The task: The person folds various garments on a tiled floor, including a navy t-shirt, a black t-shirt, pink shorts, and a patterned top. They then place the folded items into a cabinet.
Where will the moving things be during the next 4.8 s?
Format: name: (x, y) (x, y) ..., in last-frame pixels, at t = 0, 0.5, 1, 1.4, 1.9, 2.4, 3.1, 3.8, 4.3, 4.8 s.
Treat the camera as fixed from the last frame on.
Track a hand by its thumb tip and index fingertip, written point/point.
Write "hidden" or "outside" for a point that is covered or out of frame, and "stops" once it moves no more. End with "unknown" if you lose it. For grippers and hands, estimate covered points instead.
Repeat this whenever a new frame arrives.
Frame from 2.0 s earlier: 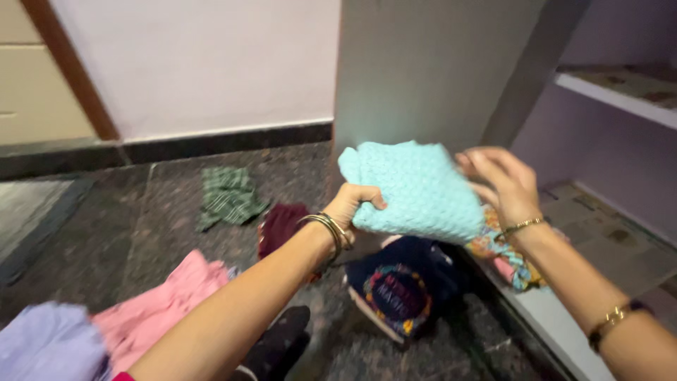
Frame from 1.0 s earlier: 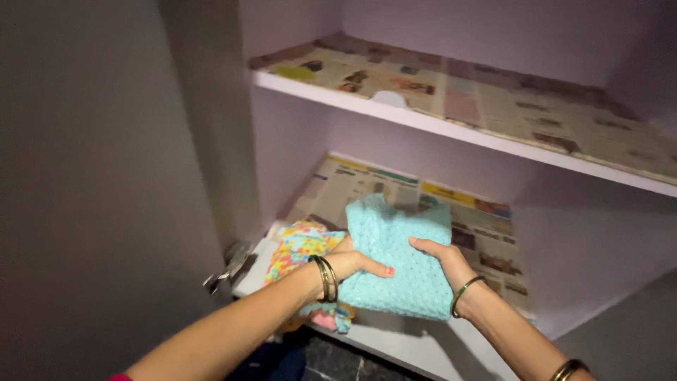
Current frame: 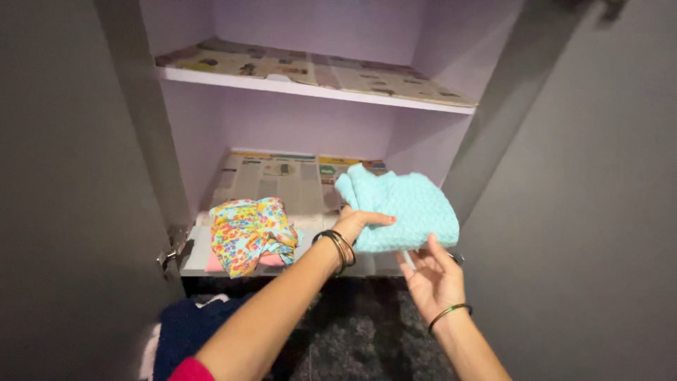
turquoise knitted sweater: (402, 210) (373, 224) (376, 185) (368, 193) (371, 180) (369, 170) (368, 172) (371, 167) (370, 172) (370, 172)
left hand: (391, 220)/(387, 206) (367, 217)/(352, 196) (368, 186)/(369, 186) (355, 208)/(344, 188) (357, 202)/(347, 192) (358, 210)/(350, 192) (359, 168)/(349, 176) (362, 178)/(370, 166) (347, 198)/(361, 176) (292, 228)/(293, 222)
right hand: (433, 235)/(423, 231) (382, 242)/(385, 232) (381, 196)/(383, 193) (373, 212)/(390, 204) (364, 208)/(361, 188) (372, 196)/(360, 189) (380, 182)/(383, 167) (375, 176)/(375, 164) (369, 188)/(371, 175) (306, 248)/(307, 240)

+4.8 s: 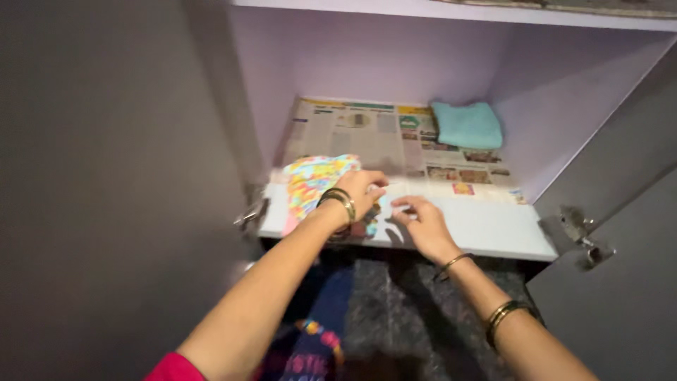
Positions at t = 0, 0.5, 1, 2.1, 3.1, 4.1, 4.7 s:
navy Mystic Magic sweater: (312, 323) (312, 323) (302, 332) (319, 287) (452, 285) (470, 201) (484, 84)
left hand: (382, 192)/(383, 185) (304, 273)/(302, 262) (309, 271)/(305, 264) (290, 242)/(268, 249) (354, 248)/(409, 258) (462, 176)/(470, 183) (475, 89)/(461, 96)
right hand: (396, 215)/(396, 206) (322, 317)/(342, 320) (306, 338)/(312, 338) (361, 281)/(352, 285) (502, 290)/(488, 256) (504, 196)/(493, 198) (509, 91)/(501, 98)

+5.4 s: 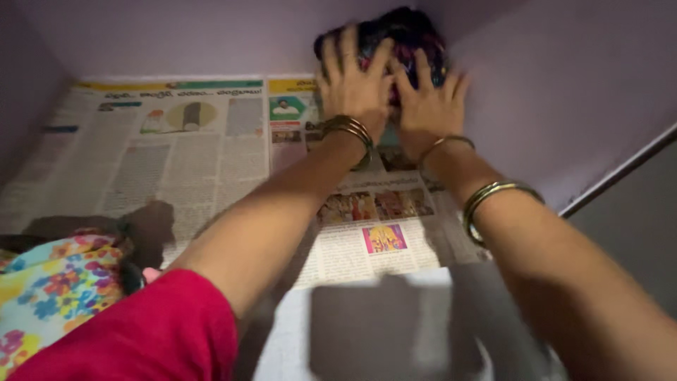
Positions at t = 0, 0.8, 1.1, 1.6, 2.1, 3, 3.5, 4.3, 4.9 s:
navy Mystic Magic sweater: (383, 53) (350, 88) stops
pink sweater with red lettering: hidden hidden hidden hidden hidden hidden (309, 191) (379, 37) (369, 34)
left hand: (380, 88)/(383, 44) (349, 212)/(349, 140) outside outside outside outside (278, 157)/(299, 155) (371, 58)/(344, 39) (364, 89)/(377, 40)
right hand: (393, 110)/(396, 56) (353, 152)/(363, 106) outside outside unknown

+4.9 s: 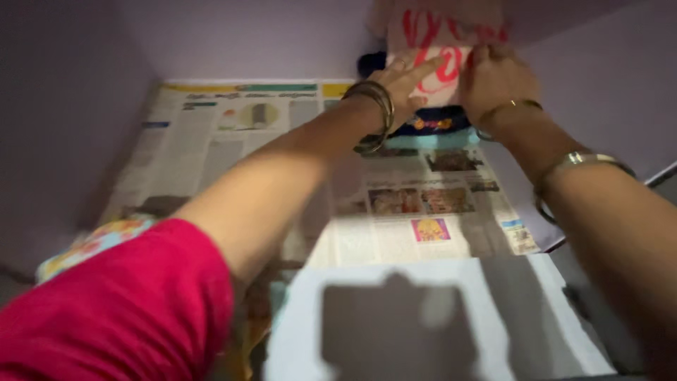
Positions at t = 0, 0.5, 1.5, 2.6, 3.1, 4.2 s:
pink sweater with red lettering: (439, 53) (455, 84) stops
floral top and pink shorts bundle: (93, 246) (173, 334) (335, 244) (511, 21) (478, 15) hidden
left hand: (426, 98)/(441, 55) (138, 222)/(99, 216) (302, 235)/(330, 220) (438, 56)/(441, 14) (443, 73)/(446, 41) outside
right hand: (469, 70)/(480, 62) (302, 246)/(307, 281) (423, 199)/(386, 207) (458, 69)/(459, 40) (455, 65)/(473, 31) unknown

